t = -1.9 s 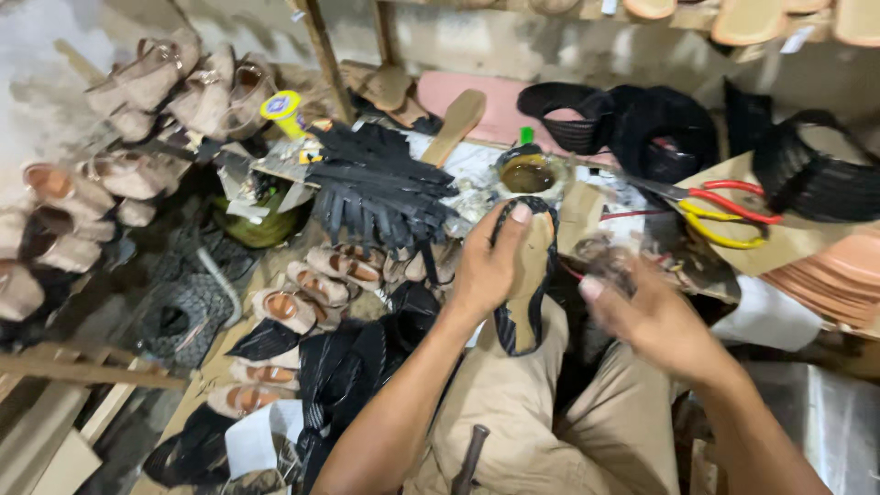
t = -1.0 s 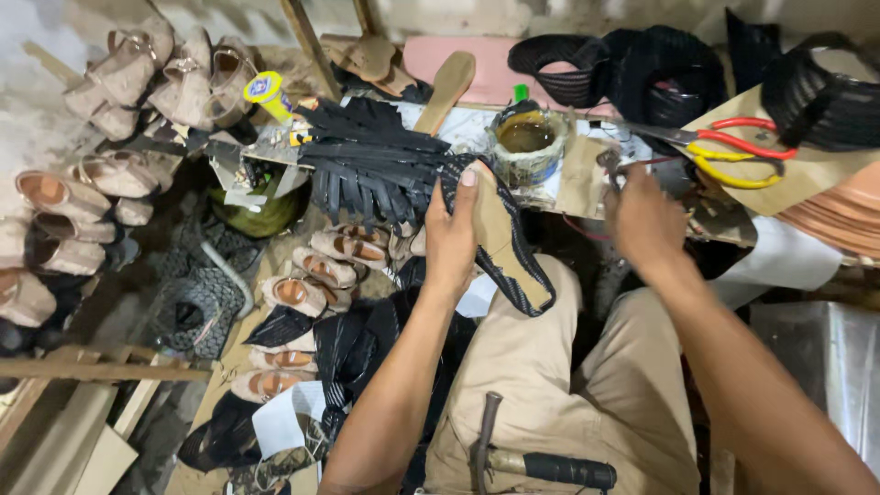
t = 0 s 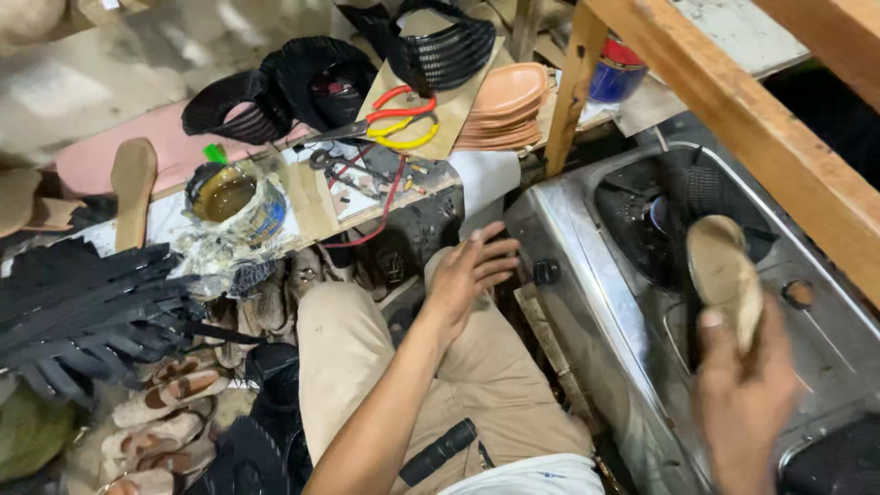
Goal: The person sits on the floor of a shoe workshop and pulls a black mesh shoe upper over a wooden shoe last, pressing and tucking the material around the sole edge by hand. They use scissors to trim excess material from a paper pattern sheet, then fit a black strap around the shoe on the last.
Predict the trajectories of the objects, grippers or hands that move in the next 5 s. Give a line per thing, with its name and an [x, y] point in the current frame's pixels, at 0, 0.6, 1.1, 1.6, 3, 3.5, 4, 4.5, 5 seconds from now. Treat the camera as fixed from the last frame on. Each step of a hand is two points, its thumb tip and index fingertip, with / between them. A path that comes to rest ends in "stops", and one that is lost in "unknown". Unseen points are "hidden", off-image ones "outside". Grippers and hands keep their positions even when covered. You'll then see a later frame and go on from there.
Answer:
black mesh shoe on wooden last: [718, 282] [486, 364] [361, 365] [263, 272] [292, 371] [277, 392] [287, 400] [260, 385] [284, 350]
metal lasting pincers: [346, 168] [346, 168] [346, 168] [329, 154] [305, 391] [336, 429] [332, 463] [287, 479] [287, 465]
left hand: [475, 235]/[499, 229] [325, 413]/[363, 289] [226, 344]/[305, 306] [175, 228]/[202, 213] [269, 385]/[279, 338] [308, 429]/[290, 391] [316, 462]/[312, 415] [287, 450]/[271, 417] [299, 414]/[295, 385]
right hand: [717, 316]/[751, 285] [552, 299]/[535, 284] [379, 312]/[360, 307] [343, 165]/[341, 153] [354, 391]/[344, 357] [373, 433]/[375, 416] [398, 450]/[392, 422] [359, 443]/[350, 423] [343, 430]/[345, 414]

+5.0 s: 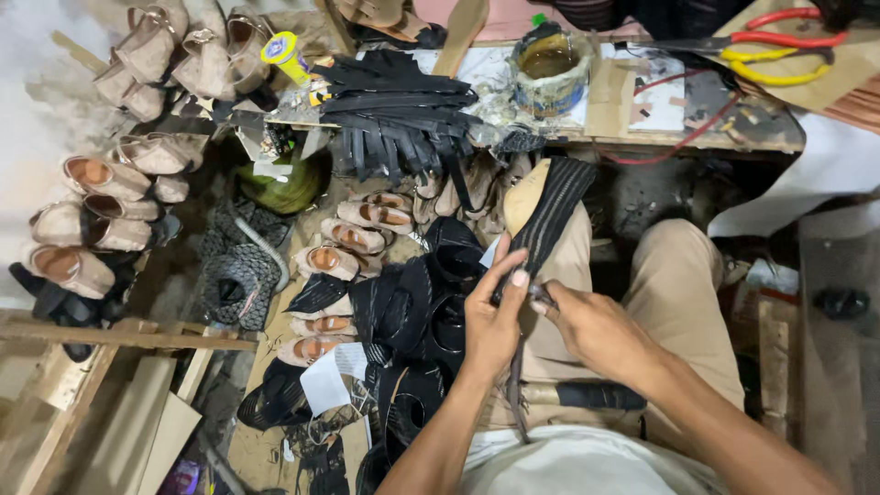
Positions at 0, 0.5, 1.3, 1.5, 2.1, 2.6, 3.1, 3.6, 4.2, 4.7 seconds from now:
black mesh shoe on wooden last: [539, 217] [550, 224] [550, 220] [557, 222] [522, 186] [625, 159] [610, 169] [587, 172] [604, 183] [589, 165]
metal lasting pincers: [542, 294] [564, 286] [573, 281] [581, 278] [649, 60] [682, 66] stops
cobbler's hammer with black grip: [567, 395] [567, 395] [567, 395] [567, 395] [567, 395] [553, 390] outside [670, 167] [706, 168] [634, 238]
left hand: [522, 275]/[527, 251] [535, 292]/[528, 256] [524, 288]/[515, 253] [524, 284]/[520, 254] [487, 147]/[464, 131] [632, 60]/[653, 90] [610, 85]/[609, 99] [572, 102]/[571, 108] [592, 106]/[593, 141] [530, 91]/[603, 108]
right hand: [546, 311]/[551, 301] [557, 320]/[574, 320] [545, 309]/[548, 313] [554, 315]/[542, 307] [640, 110]/[658, 69] [579, 398]/[567, 381] outside [651, 211]/[648, 228] [692, 201]/[696, 161] [622, 252]/[620, 239]

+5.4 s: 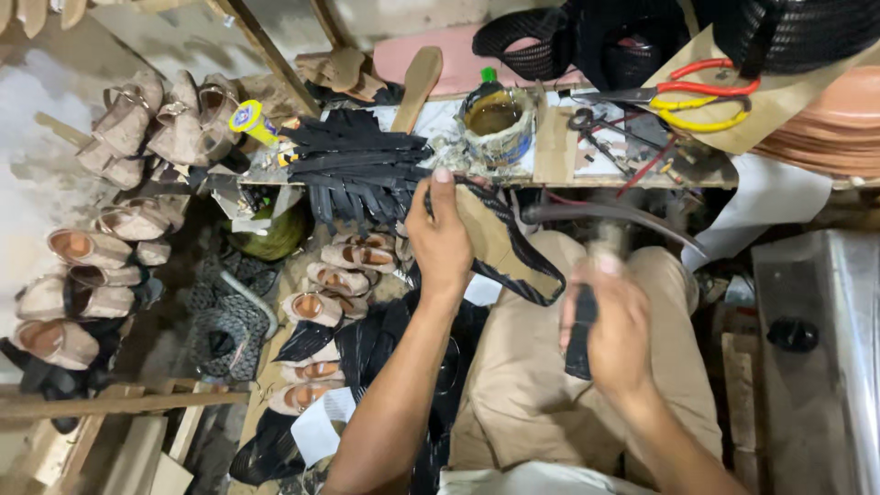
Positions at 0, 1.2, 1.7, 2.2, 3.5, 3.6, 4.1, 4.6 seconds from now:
black mesh shoe on wooden last: [498, 241] [525, 226] [539, 211] [550, 225] [567, 270] [583, 279] [629, 300] [599, 329]
cobbler's hammer with black grip: [600, 268] [613, 244] [583, 288] [614, 237] [510, 374] stops
left hand: [443, 176]/[462, 189] [504, 137]/[499, 144] [505, 112]/[562, 125] [543, 137]/[574, 149] [524, 245]/[583, 258] [565, 266]/[581, 247] [565, 319]/[550, 251] [475, 287]/[478, 285]
right hand: [591, 282]/[565, 292] [599, 244]/[580, 249] [565, 292]/[566, 270] [598, 273]/[608, 275] [633, 271]/[640, 230] [685, 259]/[662, 218] [677, 297]/[670, 299] [669, 234]/[666, 219]

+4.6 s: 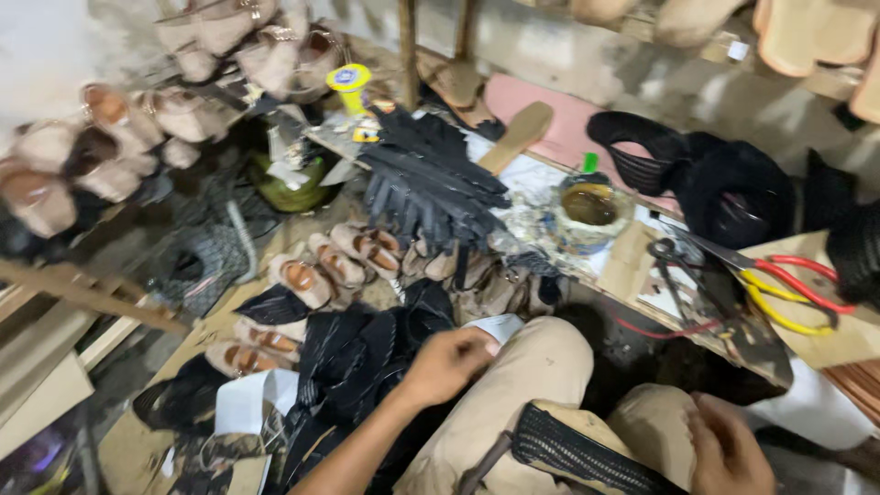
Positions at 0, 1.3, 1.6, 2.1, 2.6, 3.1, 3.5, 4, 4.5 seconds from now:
red and yellow handled scissors: [767, 282] [803, 298] [867, 293] [795, 315] [709, 461] [656, 427] [701, 416] [632, 376] [638, 379]
tan cardboard sheet: [822, 302] [799, 270] [810, 262] [655, 201] [718, 258] [805, 280] [677, 253] [597, 229] [612, 236]
left hand: [491, 353]/[493, 351] [748, 318]/[746, 320] [776, 267]/[763, 266] [593, 222]/[597, 193] [623, 272]/[630, 259] [667, 287]/[664, 274] [570, 268]/[571, 247] [538, 233]/[530, 206] [559, 246]/[555, 220]
right hand: [697, 397]/[697, 380] [786, 319]/[821, 293] [844, 315]/outside [804, 351]/[833, 316] [677, 469]/[677, 451] [673, 463]/[633, 421] [699, 430]/[664, 404] [626, 391]/[607, 368] [641, 383]/[612, 381]

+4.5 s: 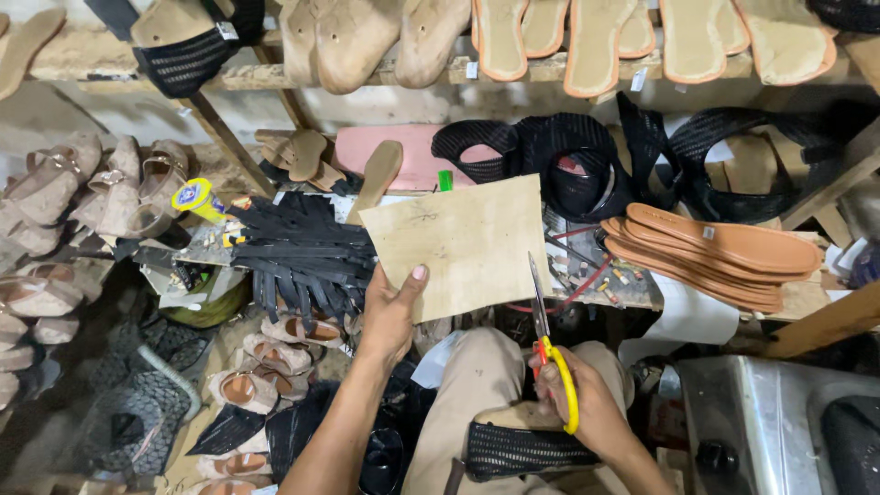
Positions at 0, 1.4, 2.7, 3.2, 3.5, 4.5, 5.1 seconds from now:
red and yellow handled scissors: [547, 355] [554, 221] [549, 285] [555, 250] [550, 259] [537, 283] [549, 251]
tan cardboard sheet: [461, 247] [478, 207] [484, 227] [487, 225] [432, 179] [477, 224] [485, 227]
left hand: [426, 272]/[419, 248] [441, 221]/[436, 207] [457, 241]/[451, 220] [464, 234]/[462, 218] [419, 198]/[411, 181] [460, 240]/[456, 219] [471, 236]/[471, 223]
right hand: [548, 359]/[533, 365] [560, 211]/[542, 237] [551, 284]/[525, 300] [562, 236]/[535, 264] [552, 262]/[535, 280] [538, 284]/[515, 303] [552, 244]/[529, 269]

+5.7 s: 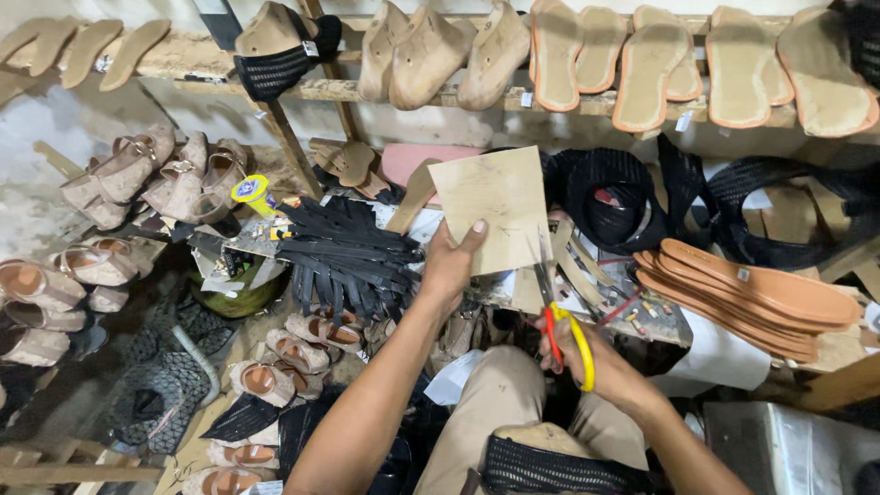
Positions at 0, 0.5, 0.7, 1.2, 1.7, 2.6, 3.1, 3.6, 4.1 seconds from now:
black mesh shoe on wooden last: [557, 463] [557, 463] [557, 463] [557, 463] [557, 463] [557, 463] [557, 463] [569, 467] [583, 444]
red and yellow handled scissors: [555, 319] [554, 319] [555, 315] [581, 323] [584, 300] [705, 266] [726, 268] [743, 276] [743, 276]
tan cardboard sheet: [492, 209] [505, 236] [508, 246] [528, 247] [536, 253] [418, 173] [422, 204] stops
narrow tan cardboard strip: hidden hidden hidden hidden [589, 242] [540, 287] [527, 269] outside hidden
left hand: [483, 224]/[478, 209] [498, 253]/[497, 235] [502, 256]/[501, 242] [509, 251]/[506, 232] [532, 267]/[535, 262] [438, 198]/[425, 191] [504, 298]/[507, 278] outside/[566, 439] [535, 406]/[534, 380]
right hand: [561, 321]/[540, 331] [552, 325]/[534, 332] [558, 325]/[537, 334] [607, 319]/[550, 345] [586, 293]/[551, 315] [714, 293]/[740, 268] [747, 277]/[764, 263] outside/[867, 445] outside

